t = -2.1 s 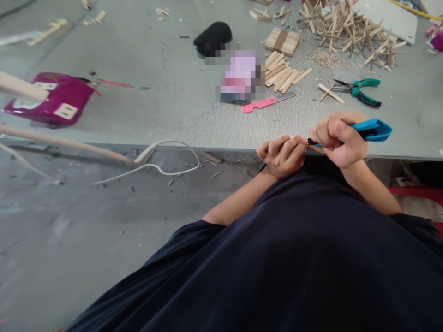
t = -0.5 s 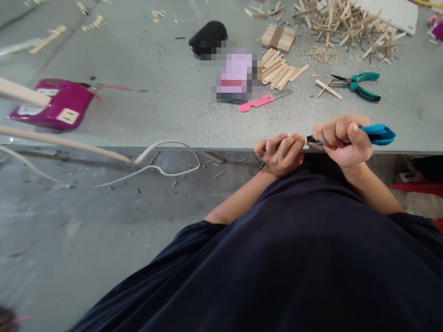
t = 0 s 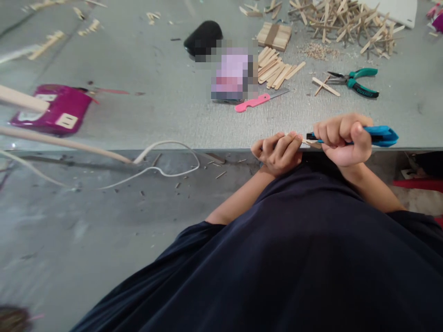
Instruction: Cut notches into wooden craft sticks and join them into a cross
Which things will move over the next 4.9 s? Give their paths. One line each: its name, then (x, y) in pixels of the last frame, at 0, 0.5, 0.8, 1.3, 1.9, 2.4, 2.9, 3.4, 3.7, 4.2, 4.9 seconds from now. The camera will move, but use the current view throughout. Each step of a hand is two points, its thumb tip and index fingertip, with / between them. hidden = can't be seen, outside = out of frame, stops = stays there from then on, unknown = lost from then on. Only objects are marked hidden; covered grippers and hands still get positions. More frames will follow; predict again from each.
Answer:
blue utility knife: (352, 136) (349, 136) (349, 137) (344, 134) (349, 136) (347, 138) (340, 125) (375, 131) (367, 141) (350, 140) (341, 151)
left hand: (298, 149)/(296, 139) (298, 148)/(295, 139) (298, 149)/(298, 138) (298, 147)/(292, 140) (297, 147)/(293, 139) (297, 146)/(293, 137) (296, 147)/(292, 140) (294, 147)/(295, 139) (295, 146)/(294, 139) (295, 148)/(291, 147) (295, 147)/(290, 144)
right hand: (391, 128)/(346, 142) (392, 133)/(339, 143) (388, 131)/(341, 144) (319, 120)/(326, 139) (370, 130)/(337, 143) (350, 133)/(340, 144) (314, 121)/(327, 136) (410, 114)/(360, 139) (382, 110)/(359, 146) (349, 115)/(341, 145) (342, 138)/(334, 155)

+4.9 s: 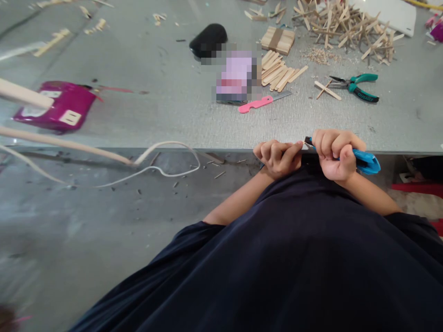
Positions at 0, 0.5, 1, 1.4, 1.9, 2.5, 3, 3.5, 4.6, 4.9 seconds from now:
blue utility knife: (343, 153) (343, 150) (333, 122) (344, 139) (344, 142) (348, 143) (344, 143) (341, 125) (348, 129) (347, 123)
wooden craft stick: (303, 147) (304, 145) (304, 142) (302, 143) (303, 144) (304, 139) (303, 139) hidden (303, 138) (304, 138)
left hand: (296, 149)/(291, 145) (294, 147)/(291, 144) (296, 147)/(293, 144) (296, 150)/(289, 146) (305, 155)/(296, 144) (300, 152)/(294, 145) (303, 153)/(292, 143) (300, 150)/(297, 144) (303, 150)/(296, 145) (304, 152)/(296, 145)
right hand: (344, 141)/(335, 157) (330, 135)/(333, 157) (306, 105)/(318, 133) (335, 119)/(333, 145) (354, 130)/(332, 149) (351, 129)/(337, 150) (353, 132)/(336, 149) (344, 102)/(329, 132) (386, 94)/(344, 132) (386, 78)/(351, 122)

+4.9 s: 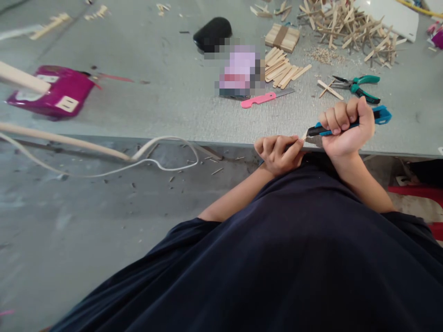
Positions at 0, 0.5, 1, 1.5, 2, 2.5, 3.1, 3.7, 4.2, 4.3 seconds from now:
blue utility knife: (348, 123) (350, 125) (351, 129) (353, 134) (345, 135) (344, 137) (346, 137) (344, 137) (342, 130) (339, 122)
left hand: (304, 151)/(296, 143) (307, 155)/(297, 143) (310, 161)/(299, 141) (299, 155)/(302, 141) (297, 157)/(300, 144) (299, 157)/(296, 145) (300, 152)/(294, 145) stops
right hand: (388, 79)/(352, 122) (380, 83)/(349, 125) (385, 102)/(346, 132) (384, 116)/(349, 137) (381, 104)/(343, 139) (368, 114)/(339, 142) (384, 111)/(342, 142) (377, 114)/(340, 142) (357, 106)/(333, 137) (339, 101)/(327, 131)

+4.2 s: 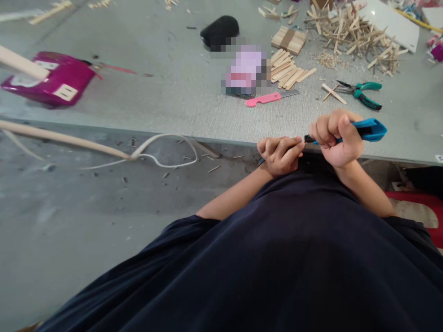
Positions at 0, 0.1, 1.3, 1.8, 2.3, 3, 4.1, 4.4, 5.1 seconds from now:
blue utility knife: (346, 134) (344, 126) (347, 143) (352, 150) (357, 156) (298, 134) (301, 139) (303, 140) (305, 143)
wooden craft stick: (303, 141) (303, 141) (301, 144) (304, 141) (308, 126) stops
teal-handled pliers: (358, 91) (358, 91) (358, 91) (358, 91) (358, 91) (355, 95) (354, 93) (358, 86) (346, 100)
left hand: (301, 154)/(296, 147) (300, 152)/(295, 147) (296, 156)/(295, 147) (300, 151)/(294, 148) (316, 159)/(316, 145) (317, 133)/(305, 116) (309, 142)/(310, 134) (308, 140)/(311, 137) (316, 144)/(313, 137)
right hand: (364, 111)/(336, 140) (348, 105)/(331, 135) (342, 128)/(335, 149) unknown

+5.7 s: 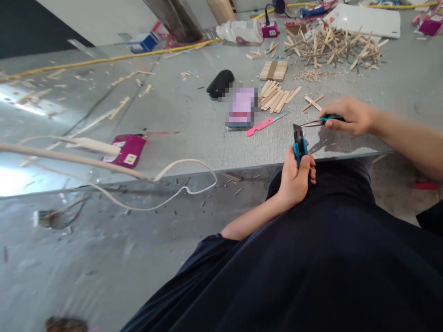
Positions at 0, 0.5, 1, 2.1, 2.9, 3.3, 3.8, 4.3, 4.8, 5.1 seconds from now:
blue utility knife: (301, 154) (301, 154) (303, 154) (300, 153) (300, 153) (299, 155) (320, 189) (331, 200) stops
teal-handled pliers: (325, 120) (325, 122) (327, 123) (322, 121) (323, 117) (345, 87) stops
left hand: (310, 153)/(306, 149) (310, 152)/(307, 150) (311, 155)/(309, 150) (309, 150)/(306, 145) (309, 149)/(305, 144) (302, 149)/(308, 146) (329, 197)/(339, 179) (335, 197)/(339, 192) (338, 200)/(343, 193) (336, 205)/(339, 192)
right hand: (325, 129)/(322, 127) (326, 129)/(326, 129) (324, 127)/(329, 131) (317, 128)/(320, 128) (320, 126)/(321, 122) (337, 93)/(342, 87) (337, 92)/(343, 85) (338, 90)/(345, 79) stops

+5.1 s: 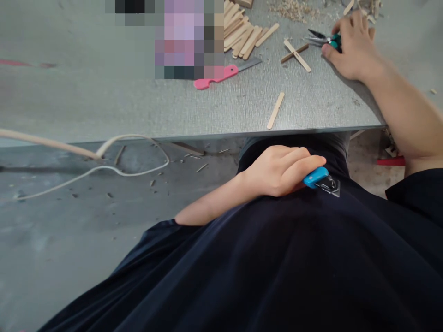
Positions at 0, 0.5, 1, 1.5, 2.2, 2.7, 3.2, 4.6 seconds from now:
blue utility knife: (311, 177) (282, 140) (365, 116) (352, 117) (337, 122) (334, 136) (324, 145) hidden
wooden craft stick: (276, 110) (276, 110) (276, 110) (292, 122) (290, 126) (295, 123) (290, 119) (284, 124)
left hand: (317, 184)/(321, 171) (272, 150)/(295, 137) (319, 158)/(308, 148) (283, 133)/(293, 134) (286, 135)/(288, 135) (289, 133)/(284, 135) (288, 133)/(287, 134) (314, 140)/(286, 164)
right hand: (325, 53)/(333, 33) (297, 155)/(290, 145) (299, 161)/(295, 146) (381, 100)/(349, 117) (346, 117)/(325, 131) (344, 138)/(334, 148) (316, 153)/(314, 143) unknown

